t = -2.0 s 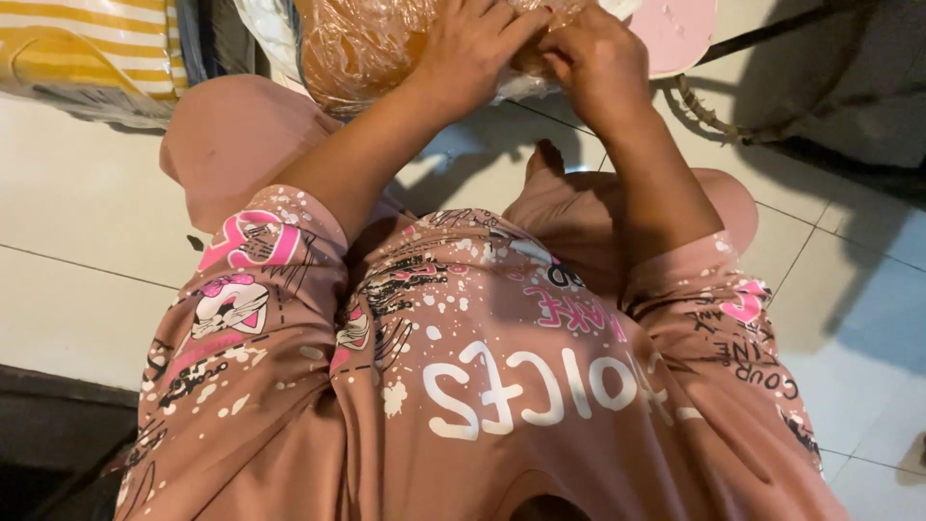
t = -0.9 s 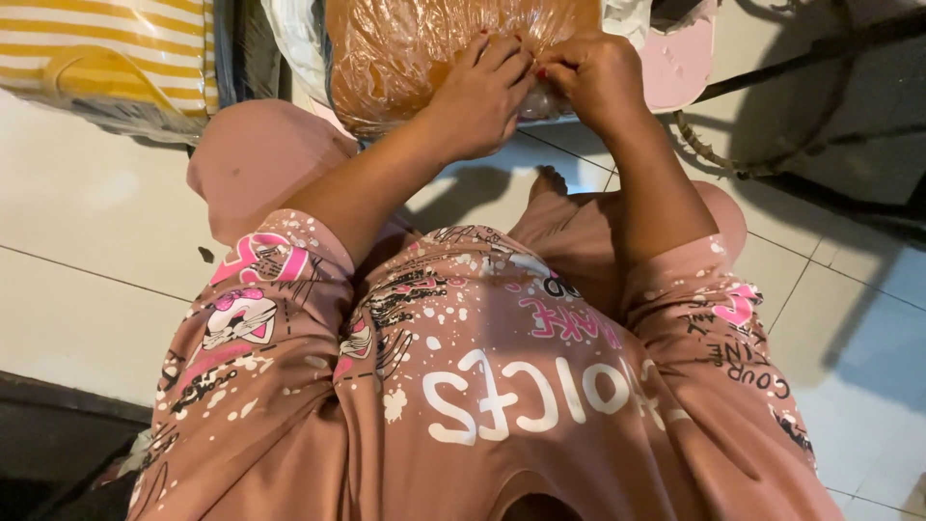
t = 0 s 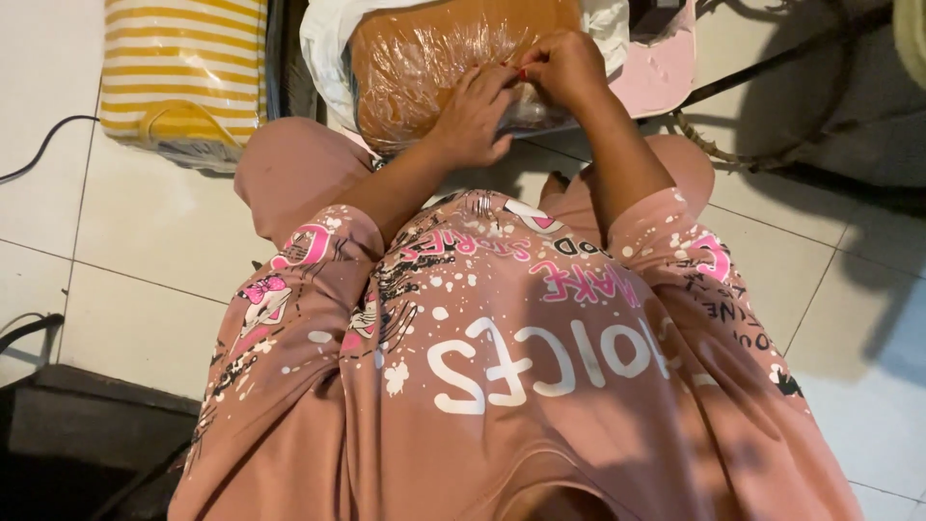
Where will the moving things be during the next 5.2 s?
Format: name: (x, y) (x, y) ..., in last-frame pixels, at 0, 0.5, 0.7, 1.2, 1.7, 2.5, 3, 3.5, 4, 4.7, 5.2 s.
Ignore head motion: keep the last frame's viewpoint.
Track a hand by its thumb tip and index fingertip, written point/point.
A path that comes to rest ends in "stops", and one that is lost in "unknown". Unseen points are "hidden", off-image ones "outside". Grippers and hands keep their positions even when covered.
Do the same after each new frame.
left hand: (506, 134)/(516, 88) (508, 146)/(528, 92) (506, 131)/(519, 88) (372, 93)/(356, 82) (416, 158)/(406, 140) (461, 117)/(457, 109) (452, 116)/(455, 118) (453, 123)/(457, 130) (454, 110)/(451, 128) (456, 122)/(461, 111) (451, 124)/(458, 122)
right hand: (528, 74)/(528, 68) (543, 41)/(560, 42) (526, 65)/(547, 61) (518, 60)/(541, 62) (465, 133)/(465, 108) (469, 106)/(470, 100) (465, 106)/(465, 105) (473, 111)/(467, 104) (468, 108)/(464, 97) (470, 105)/(470, 109) (475, 103)/(477, 110)

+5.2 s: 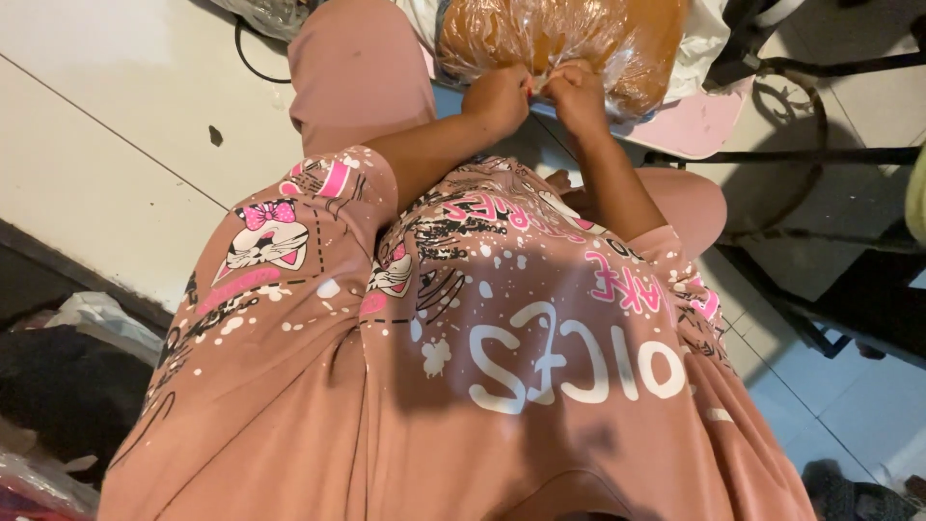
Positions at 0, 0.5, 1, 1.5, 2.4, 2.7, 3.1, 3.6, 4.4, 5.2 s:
brown bundle in clear plastic wrap: (564, 32) (558, 31) (569, 34) (573, 33) outside stops
left hand: (517, 93)/(524, 94) (515, 95)/(524, 91) (531, 102)/(535, 84) (533, 79)/(536, 72) (586, 119)/(594, 111) (628, 103)/(645, 97) (723, 91)/(745, 82) (742, 54)/(764, 28) (734, 49)/(747, 19) (746, 40)/(746, 14)
right hand: (550, 85)/(547, 94) (567, 108)/(572, 105) (590, 110)/(592, 103) (575, 128)/(588, 124) (606, 129)/(613, 123) (646, 138)/(649, 121) (739, 108)/(747, 104) (779, 95)/(787, 102) (793, 20)/(785, 27) (765, 75)/(757, 82)

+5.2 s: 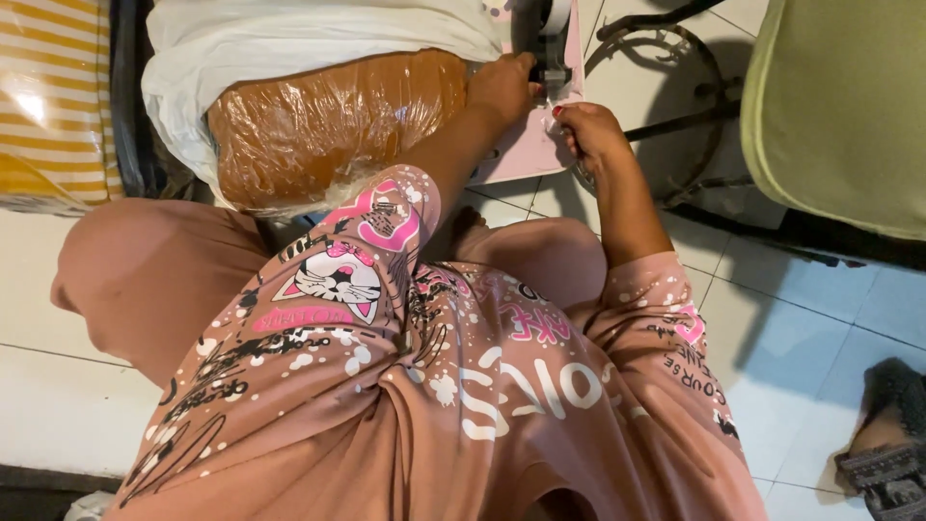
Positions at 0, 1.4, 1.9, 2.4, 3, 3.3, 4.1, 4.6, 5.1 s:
brown bundle in clear plastic wrap: (339, 124) (339, 124) (339, 124) (394, 148) (410, 151) (392, 150) (400, 139) stops
strip of clear tape: (554, 98) (518, 108) (438, 162) (385, 186) (391, 177) (420, 160) (401, 163) (400, 152) (398, 150)
left hand: (536, 90)/(526, 70) (497, 133)/(503, 131) (409, 220)/(414, 209) (362, 194)/(348, 189) (369, 185)/(363, 174) (385, 201)/(370, 172) (383, 163)/(375, 157) (366, 158)/(363, 138) (350, 180)/(340, 172)
right hand: (562, 113)/(559, 120) (536, 110)/(537, 111) (461, 141)/(459, 140) (409, 189)/(407, 187) (405, 180)/(402, 180) (441, 153)/(440, 152) (410, 164)/(409, 165) (409, 157)/(408, 150) (411, 154)/(410, 148)

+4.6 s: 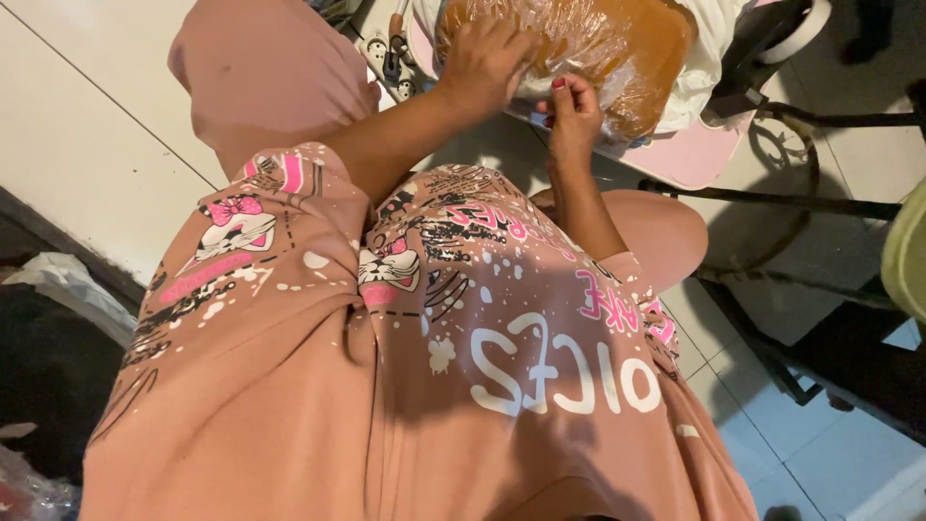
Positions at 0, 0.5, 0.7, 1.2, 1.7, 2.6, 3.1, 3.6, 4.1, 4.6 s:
brown bundle in clear plastic wrap: (573, 49) (570, 51) (569, 52) (564, 51) (560, 48) (564, 51) (564, 52) (558, 50) (557, 59) (574, 24)
strip of clear tape: (550, 75) (549, 73) (548, 75) (552, 77) (553, 79) (541, 74) (542, 74) (547, 85) (550, 97) hidden
left hand: (519, 63)/(531, 38) (490, 78)/(488, 63) (496, 73)/(489, 57) (525, 81)/(517, 75) (523, 77)/(521, 61) (528, 72)/(526, 69) (524, 84)/(547, 44) (522, 85)/(540, 48) (536, 67)/(530, 48) (556, 104)/(563, 108)
right hand: (556, 84)/(558, 77) (560, 83)/(560, 77) (558, 82)/(559, 78) (559, 85)/(560, 80) (559, 89)/(558, 87) (545, 80)/(542, 84) (545, 81)/(540, 89) (537, 101)/(566, 88) (536, 116)/(562, 94) (587, 121)/(586, 109)

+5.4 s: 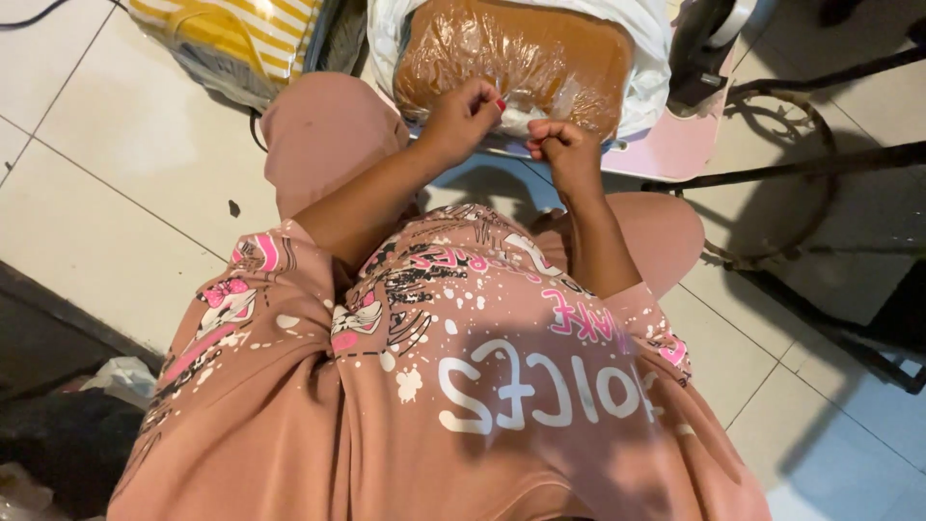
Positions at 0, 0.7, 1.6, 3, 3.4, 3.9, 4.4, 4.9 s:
brown bundle in clear plastic wrap: (512, 67) (540, 27) (562, 40) hidden hidden hidden hidden hidden
white plastic bag: (644, 36) (644, 36) (667, 21) (552, 62) stops
left hand: (498, 109)/(498, 113) (529, 49)/(530, 33) outside (444, 39)/(440, 4) (418, 38)/outside (485, 89)/(487, 62) (454, 91)/(457, 67) (457, 50)/(437, 43)
right hand: (545, 138)/(538, 130) (721, 106)/(712, 92) (668, 48)/(676, 38) (611, 141)/(627, 109) (656, 132)/(688, 84) (572, 129)/(581, 98) (583, 119)/(597, 110) (639, 104)/(633, 108)

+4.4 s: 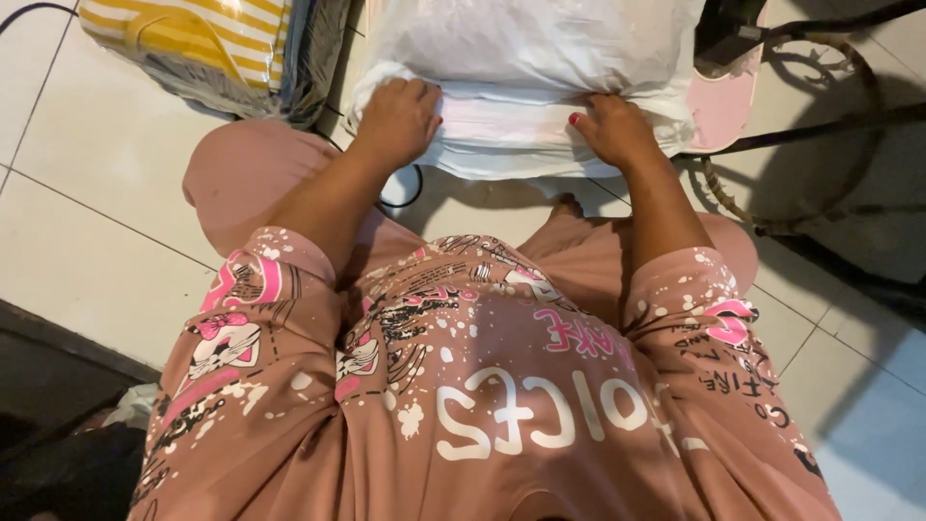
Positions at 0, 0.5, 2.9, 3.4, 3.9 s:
white plastic bag: (528, 61) (534, 58) (541, 32) (513, 24) (500, 18)
left hand: (436, 118)/(434, 93) (432, 68)/(411, 64) unknown
right hand: (577, 118)/(591, 103) (636, 91)/(630, 97) (682, 14)/(685, 13) outside (676, 46)/(713, 48)

